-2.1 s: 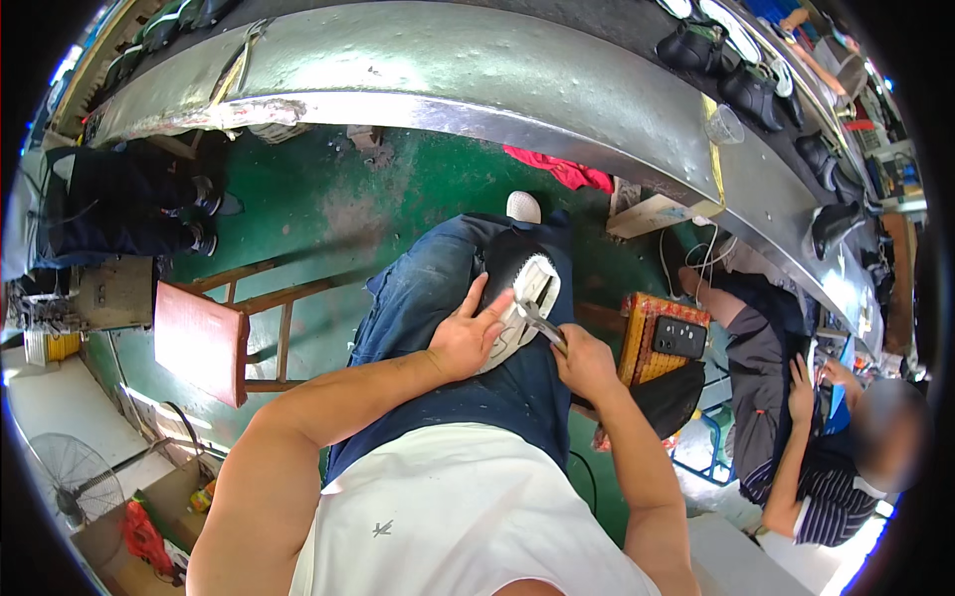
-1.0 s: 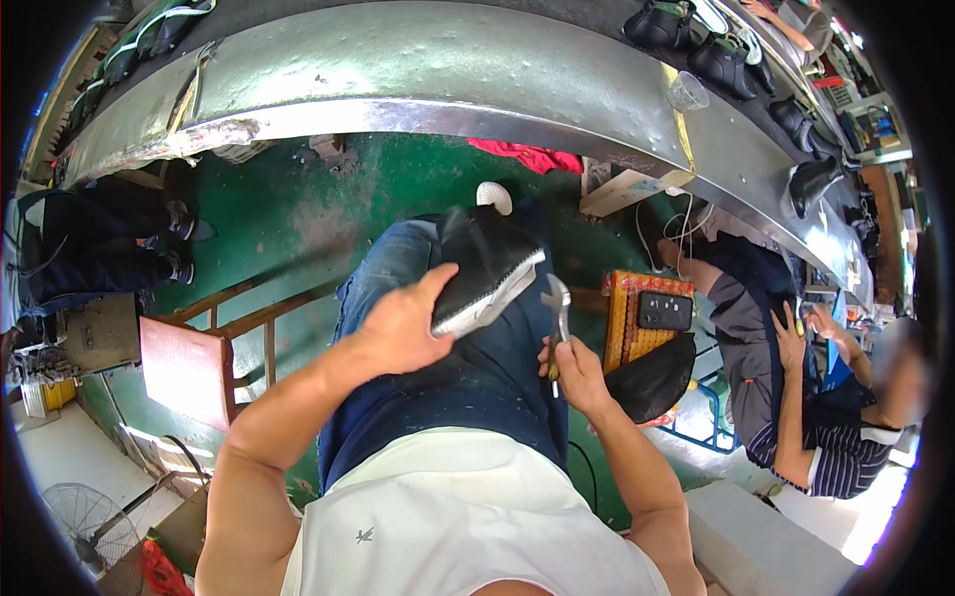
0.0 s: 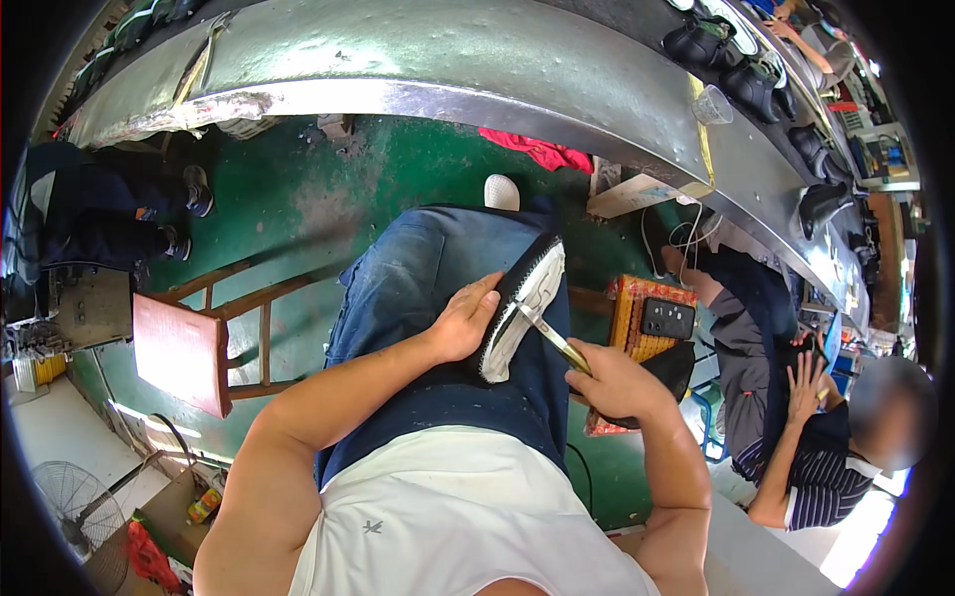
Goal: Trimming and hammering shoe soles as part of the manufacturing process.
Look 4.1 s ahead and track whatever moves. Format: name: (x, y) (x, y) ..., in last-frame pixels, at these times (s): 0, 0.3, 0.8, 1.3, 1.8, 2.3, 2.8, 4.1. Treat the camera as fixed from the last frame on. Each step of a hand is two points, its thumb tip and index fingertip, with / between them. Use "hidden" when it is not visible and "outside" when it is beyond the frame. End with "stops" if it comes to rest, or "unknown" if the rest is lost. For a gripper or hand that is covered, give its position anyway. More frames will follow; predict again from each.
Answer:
metal lasting pliers: (554, 337) (540, 326) (541, 297) (530, 288) (562, 296) (546, 265) (536, 304) (633, 94)
black ankle boot on a last: (518, 305) (512, 304) (510, 290) (504, 284) (509, 283) (507, 285) (505, 285) outside
left hand: (492, 293)/(496, 275) (491, 298)/(485, 269) (506, 294)/(492, 245) (498, 289)/(488, 235) (499, 287)/(513, 251) (503, 295)/(472, 238) (491, 333)/(470, 261) outside
right hand: (568, 377)/(569, 348) (556, 361)/(567, 353) (557, 317)/(565, 300) (522, 313)/(517, 326) (564, 319)/(551, 329) (553, 287)/(548, 300) (542, 333)/(540, 330) (638, 120)/(659, 102)

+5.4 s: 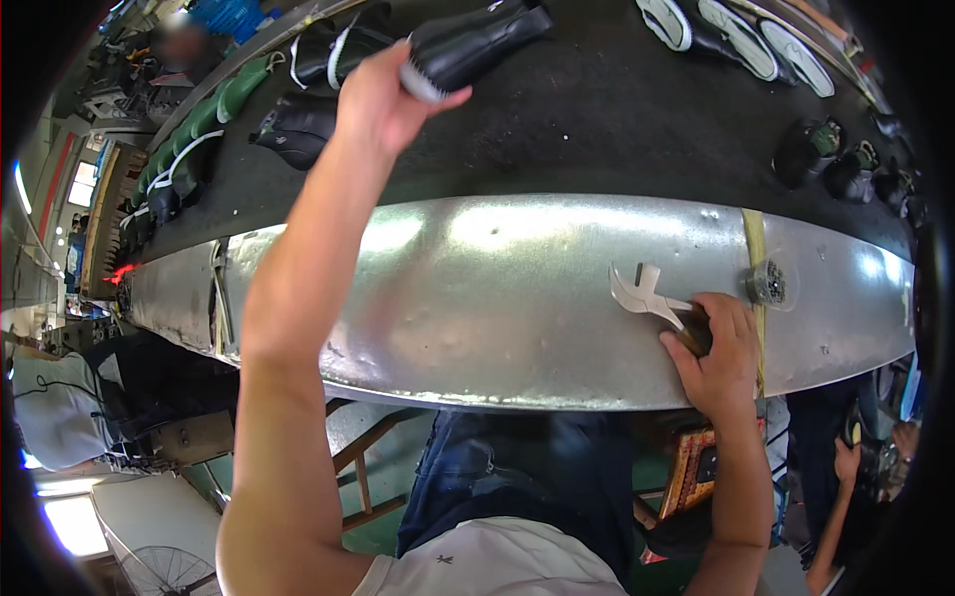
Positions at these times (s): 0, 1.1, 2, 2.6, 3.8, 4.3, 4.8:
metal lasting pliers: (660, 305) (640, 383) (501, 489) (542, 504) (481, 403) (479, 445) (475, 451)
black ankle boot on a last: (470, 49) (496, 505) (444, 509) (355, 458) (369, 307) (387, 311) (390, 307)
left hand: (406, 45)/(429, 36) (484, 564)/(448, 485) (402, 490)/(355, 453) (321, 423)/(279, 370) (375, 231)/(335, 198) (412, 244)/(341, 203) (400, 238)/(350, 222)
right hand: (673, 337)/(699, 301) (634, 415)/(663, 389) (486, 539)/(501, 503) (533, 543)/(529, 515) (500, 441)/(514, 434) (494, 492)/(502, 470) (497, 495)/(505, 457)

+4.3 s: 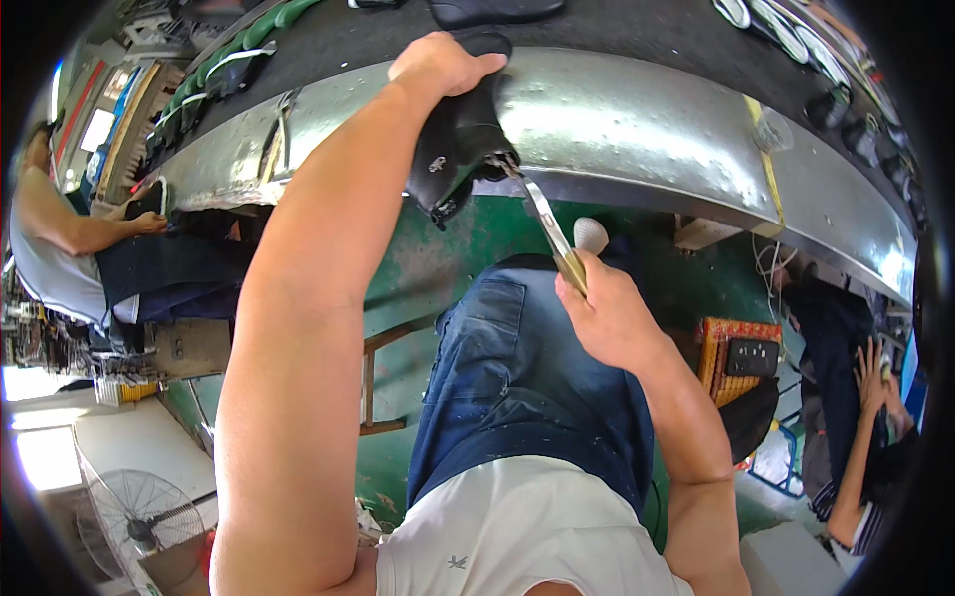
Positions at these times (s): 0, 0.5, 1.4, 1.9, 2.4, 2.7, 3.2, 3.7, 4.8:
metal lasting pliers: (549, 226) (552, 214) (551, 220) (561, 178) (655, 310) (658, 326) (697, 295) (641, 316) (621, 381)
black ankle boot on a last: (460, 134) (463, 130) (466, 129) (477, 138) (462, 124) (464, 126) (586, 355) (588, 338) (546, 360)
left hand: (503, 63)/(439, 43) (494, 57)/(444, 56) (489, 55)/(447, 63) (502, 57)/(450, 66) (487, 53)/(441, 62) (448, 30)/(438, 59) (524, 372)/(509, 371) (574, 394)/(552, 325) (545, 341)/(541, 286)
right hand: (562, 282)/(567, 266) (573, 263)/(579, 228) (566, 273)/(572, 237) (604, 228)/(605, 208) (651, 371)/(648, 347) (623, 384)/(634, 350) (639, 377)/(647, 315) (621, 317)/(605, 319) (616, 424)/(612, 401)

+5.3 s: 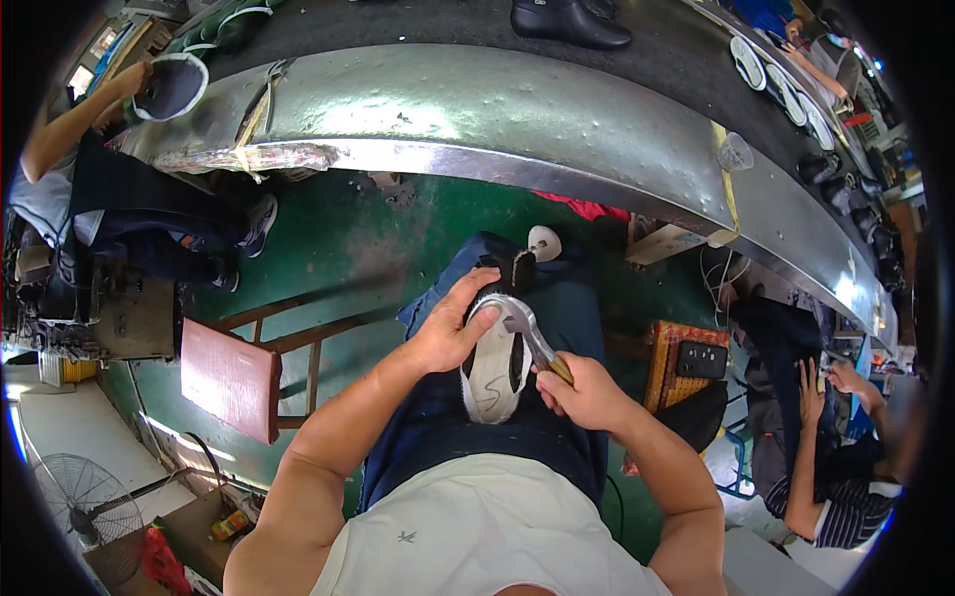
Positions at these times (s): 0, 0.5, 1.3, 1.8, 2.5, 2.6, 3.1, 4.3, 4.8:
metal lasting pliers: (533, 337) (537, 348) (562, 357) (577, 381) (567, 373) (568, 368) (536, 360) (575, 322) (552, 347)
black ankle boot on a last: (495, 346) (499, 347) (522, 347) (544, 347) (548, 346) (550, 345) (530, 341) stops
left hand: (490, 312)/(495, 275) (497, 308)/(498, 276) (488, 368)/(493, 317) (530, 385)/(514, 325) (533, 393)/(514, 322) (532, 392)/(514, 322) (493, 315)/(508, 318) (534, 353)/(540, 313) (517, 355)/(499, 327)
right hand: (538, 378)/(534, 379) (551, 384)/(557, 374) (535, 376)/(545, 364) (591, 411)/(589, 379) (586, 410)/(595, 401) (584, 404)/(597, 403) (546, 395)/(555, 387) (579, 338)/(584, 341) (568, 364)/(573, 365)

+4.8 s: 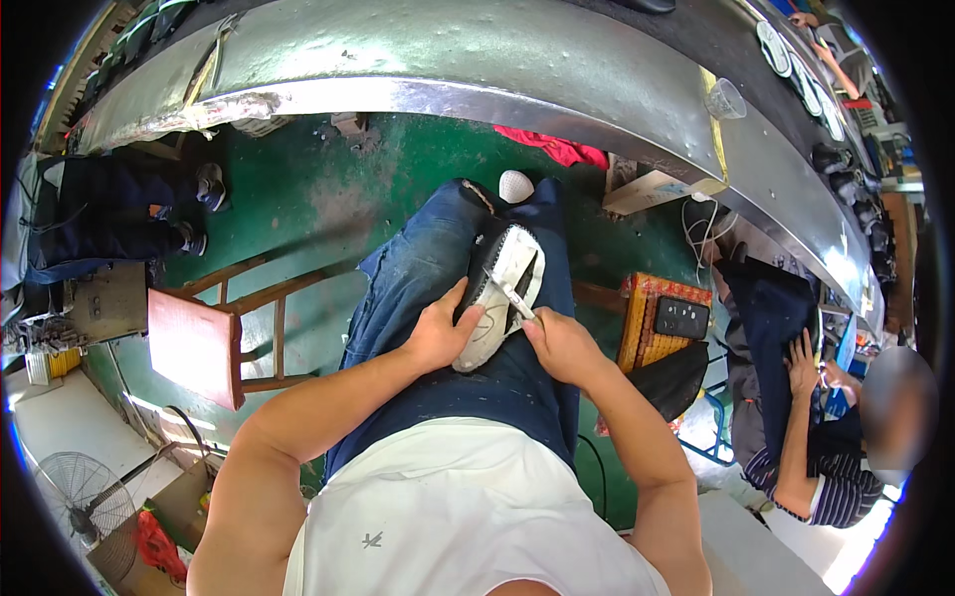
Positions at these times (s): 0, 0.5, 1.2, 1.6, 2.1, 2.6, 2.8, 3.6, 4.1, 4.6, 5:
metal lasting pliers: (515, 299) (572, 310) (563, 341) (560, 321) (559, 311) (557, 324) (563, 315) (583, 295) (563, 258) (552, 305) (539, 334)
black ankle boot on a last: (500, 295) (512, 271) (524, 297) (526, 297) (522, 294) (529, 278) (531, 281) (529, 283) stops
left hand: (477, 308)/(459, 277) (467, 324)/(471, 252) (499, 260)/(501, 264) (499, 273)/(499, 263) (498, 283)/(499, 266) (519, 321)/(511, 252) (527, 309)/(512, 243) (522, 294)/(540, 257) (523, 301)/(516, 248) (507, 328)/(495, 259) (508, 338)/(499, 262)
right hand: (532, 318)/(539, 319) (576, 327)/(556, 335) (569, 382)/(569, 361) (581, 352)/(582, 328) (589, 329)/(597, 314) (571, 336)/(570, 311) (578, 339)/(576, 304) (576, 324)/(569, 332) (571, 283)/(576, 306) (557, 330)/(570, 332) (548, 355)/(553, 354)

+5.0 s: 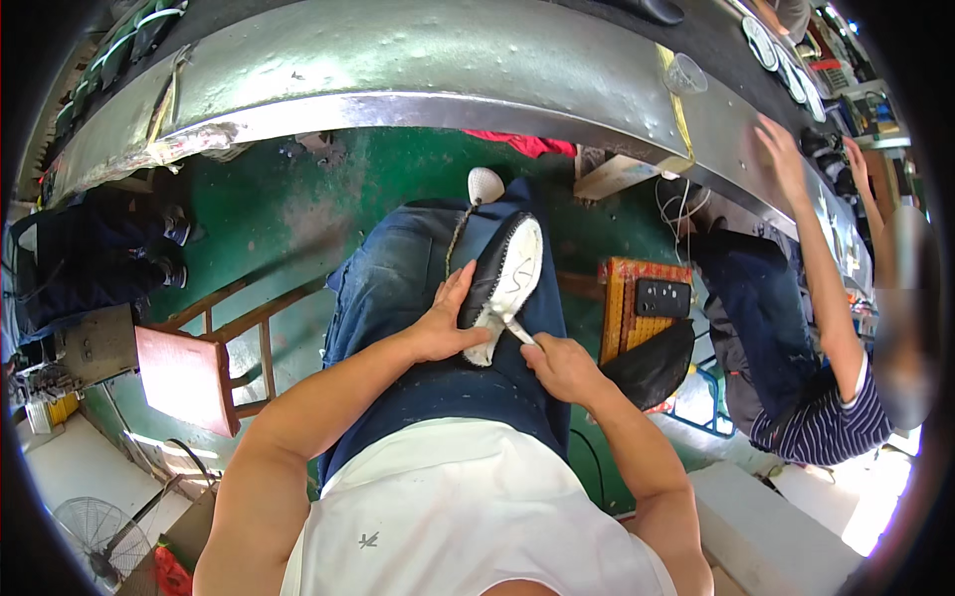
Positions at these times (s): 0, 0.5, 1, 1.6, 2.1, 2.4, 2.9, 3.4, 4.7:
metal lasting pliers: (516, 329) (556, 327) (550, 309) (595, 71) (599, 84) (595, 87) (597, 110) (588, 106) (381, 114)
black ankle boot on a last: (500, 286) (489, 225) (490, 109) outside outside outside stops
black ankle boot on a last: hidden outside outside outside outside outside outside outside (280, 61)
left hand: (486, 337)/(469, 261) (432, 223)/(487, 207) (424, 91)/(507, 105) (467, 35)/outside outside outside outside outside outside/(272, 12)
right hand: (527, 349)/(533, 347) (554, 337)/(536, 349) (550, 326)/(548, 333) (601, 94)/(625, 83) (605, 106)/(627, 90) (606, 109)/(628, 89) (610, 132)/(631, 105) (598, 126)/(622, 95) (394, 157)/(408, 160)

